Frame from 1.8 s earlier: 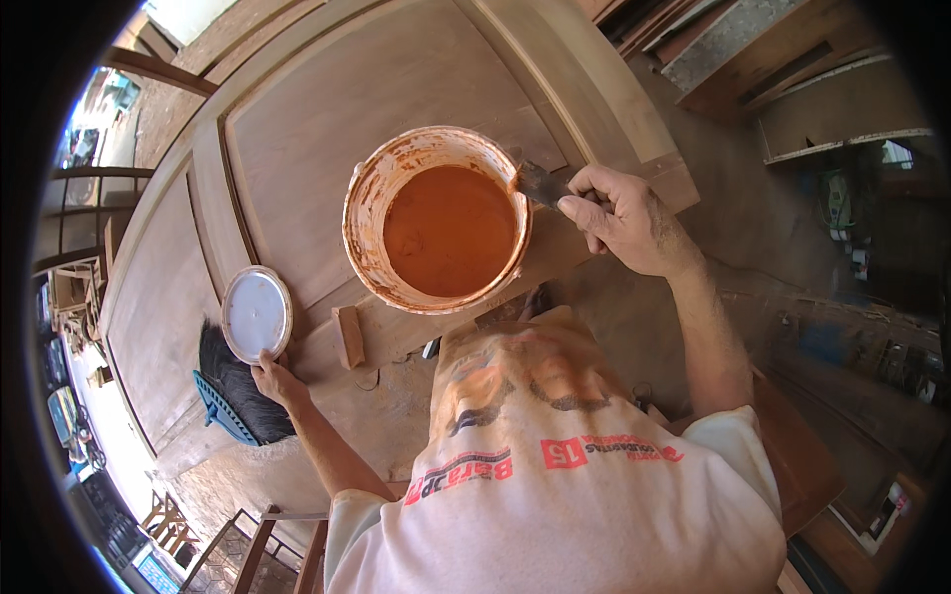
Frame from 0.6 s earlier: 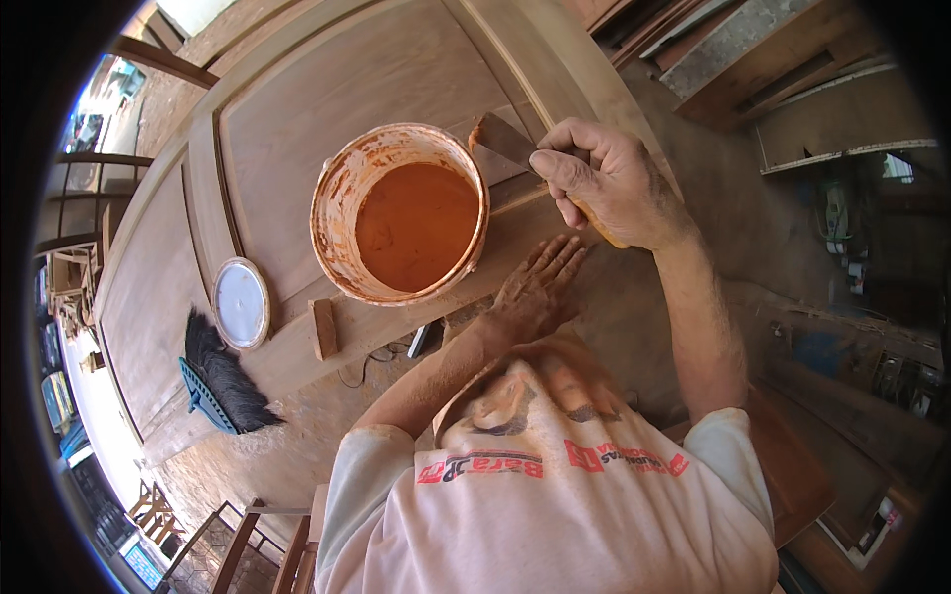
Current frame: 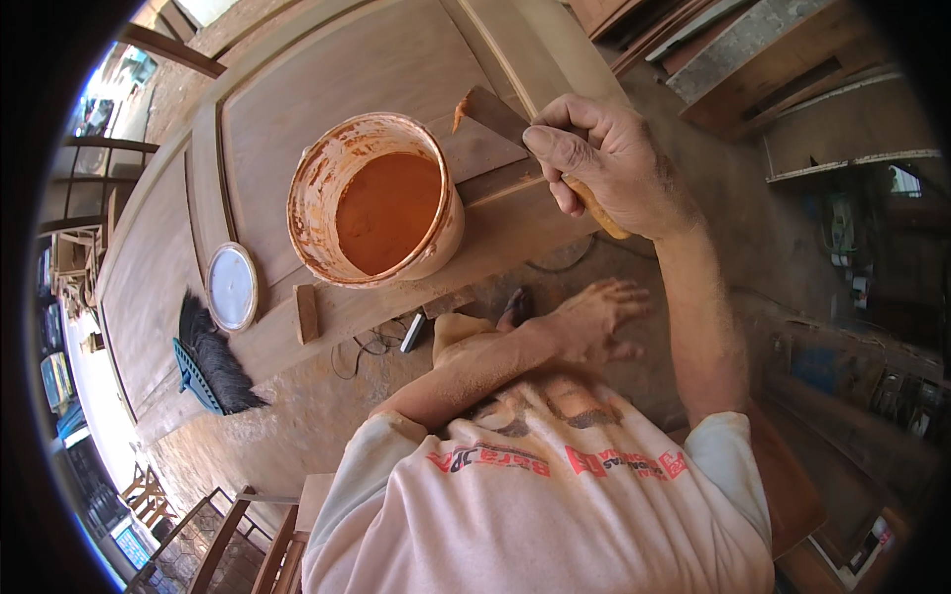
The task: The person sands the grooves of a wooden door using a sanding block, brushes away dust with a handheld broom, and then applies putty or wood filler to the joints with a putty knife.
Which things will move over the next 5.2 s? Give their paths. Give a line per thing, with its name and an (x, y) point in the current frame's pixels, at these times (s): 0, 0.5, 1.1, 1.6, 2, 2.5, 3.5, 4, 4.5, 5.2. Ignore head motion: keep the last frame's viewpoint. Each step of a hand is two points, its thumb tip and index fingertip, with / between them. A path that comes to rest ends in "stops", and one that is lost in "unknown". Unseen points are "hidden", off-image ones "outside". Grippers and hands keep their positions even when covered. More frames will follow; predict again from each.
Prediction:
wooden-handled putty knife: (535, 148) (624, 165) (655, 168) (615, 213) (574, 224) (552, 231) (575, 222) (596, 216) (618, 204) (640, 194)
left hand: (633, 353)/(652, 306) (620, 307)/(630, 260) (638, 259)/(635, 208) (560, 288)/(547, 230) (503, 323)/(501, 286) (459, 326)/(460, 294) (435, 301)/(437, 305) (428, 292)/(437, 292) (423, 291)/(432, 293) (420, 285)/(428, 294)
right hand: (531, 132)/(529, 147) (627, 146)/(618, 166) (661, 150)/(650, 165) (614, 203)/(611, 215) (571, 232)/(576, 224) (556, 253)/(557, 223) (580, 240)/(583, 217) (601, 231)/(603, 211) (621, 216)/(623, 197) (645, 205)/(647, 188)

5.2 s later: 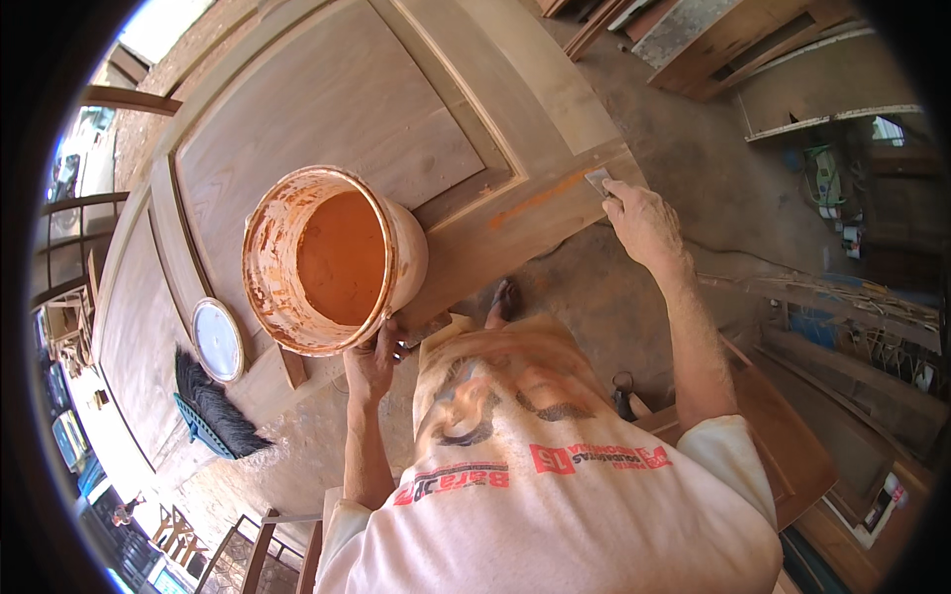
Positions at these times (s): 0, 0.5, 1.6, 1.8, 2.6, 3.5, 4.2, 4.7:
wooden-handled putty knife: (605, 187) (563, 196) (488, 257) (502, 232) (532, 234) (612, 182) (508, 239) (489, 231)
left hand: (390, 319)/(401, 324) (391, 321)/(402, 329) (401, 329)/(408, 330) (398, 327)/(407, 330) (391, 321)/(404, 322) (386, 319)/(395, 325) (349, 332)/(360, 333) (360, 330)/(369, 327)
right hand: (611, 200)/(612, 179) (569, 213)/(571, 192) (491, 280)/(494, 252) (504, 262)/(507, 232) (540, 245)/(538, 224) (616, 195)/(615, 177) (531, 250)/(522, 234) (522, 234)/(520, 233)

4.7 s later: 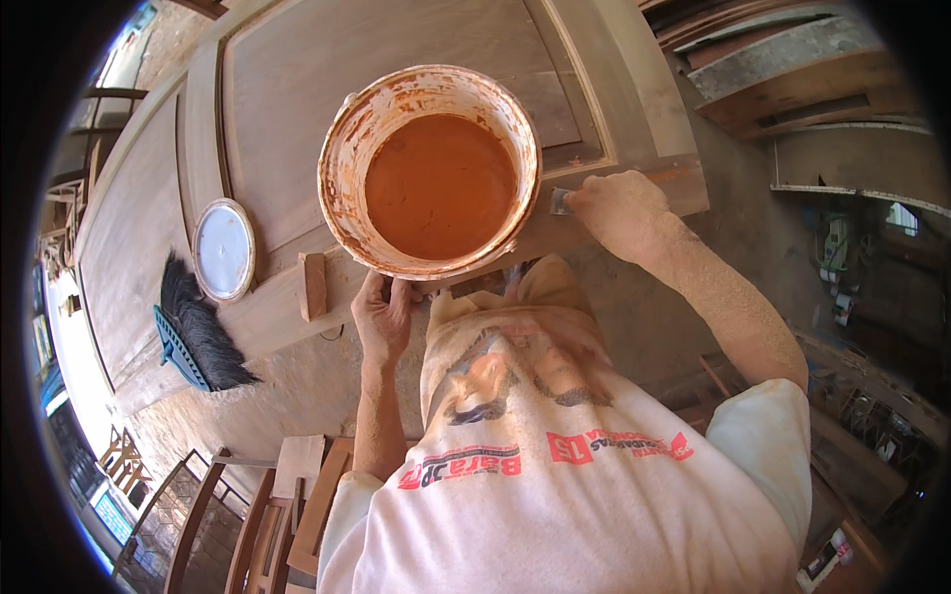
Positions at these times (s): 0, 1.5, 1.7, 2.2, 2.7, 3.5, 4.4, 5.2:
wooden-handled putty knife: (566, 202) (568, 190) (627, 185) (630, 182) (666, 170) (683, 166) (517, 227) (620, 107)
left hand: (400, 270)/(408, 270) (374, 277)/(373, 273) (373, 279)/(373, 273) (370, 278)/(373, 273) (365, 277)/(372, 278) (355, 271)/(348, 253) (349, 225)/(323, 179) (345, 231)/(309, 199)
right hand: (599, 214)/(596, 212) (615, 195)/(607, 196) (658, 189)/(654, 192) (662, 182)/(651, 182) (688, 176)/(681, 173) (687, 155)/(661, 149) (582, 220)/(559, 205) (654, 123)/(636, 121)

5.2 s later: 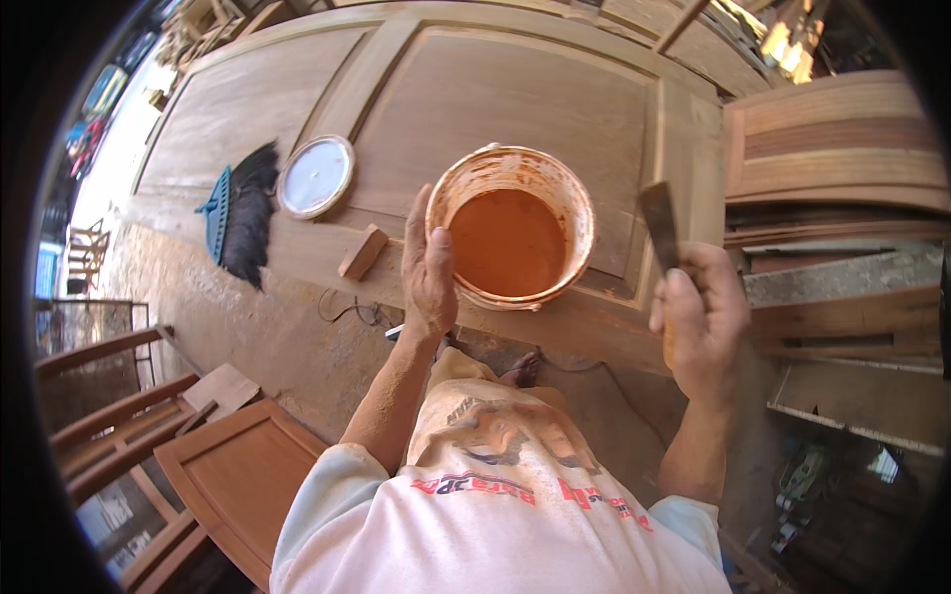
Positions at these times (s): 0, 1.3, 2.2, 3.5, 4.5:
round white bucket lid: (315, 177) (285, 148) (523, 226) (528, 225) (508, 226)
wooden-handled putty knife: (664, 252) (602, 300) (614, 275) (610, 341) (576, 353)
left hand: (440, 228)/(426, 190) (214, 162)/(223, 158) (480, 164)/(483, 158) (586, 262)/(607, 168) (549, 151)/(534, 147)
right hand: (680, 272)/(670, 267) (588, 307)/(583, 316) (589, 272)/(596, 271) (601, 335)/(607, 321) (568, 351)/(562, 343)

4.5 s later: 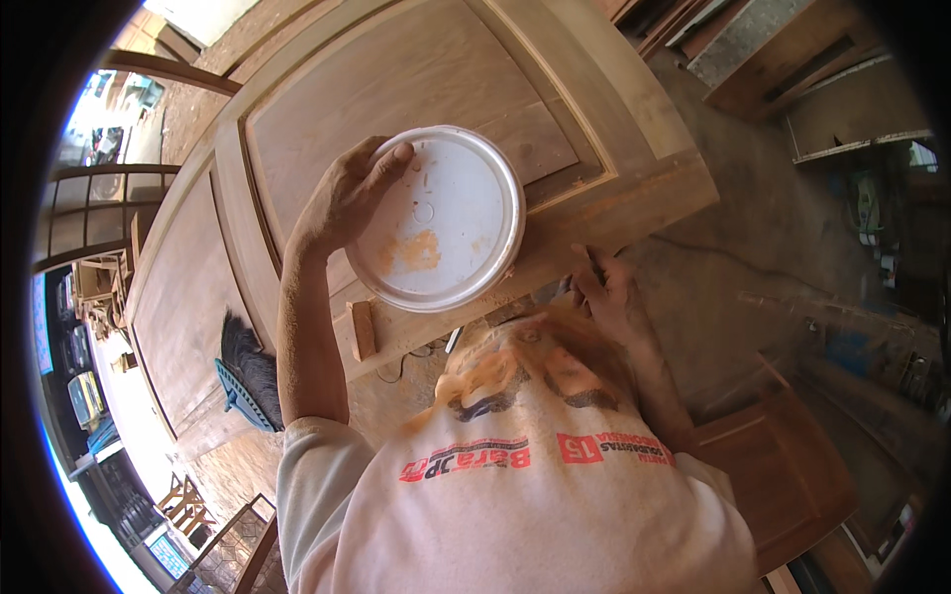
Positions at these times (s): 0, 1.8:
white bucket of orange putty: (441, 230) (320, 204)
round white bucket lid: (434, 218) (270, 207)
wooden-handled putty knife: (588, 263) (694, 254)
left hand: (398, 134)/(394, 135) (626, 340)/(626, 288)
right hand: (580, 267)/(571, 263) (693, 257)/(693, 240)

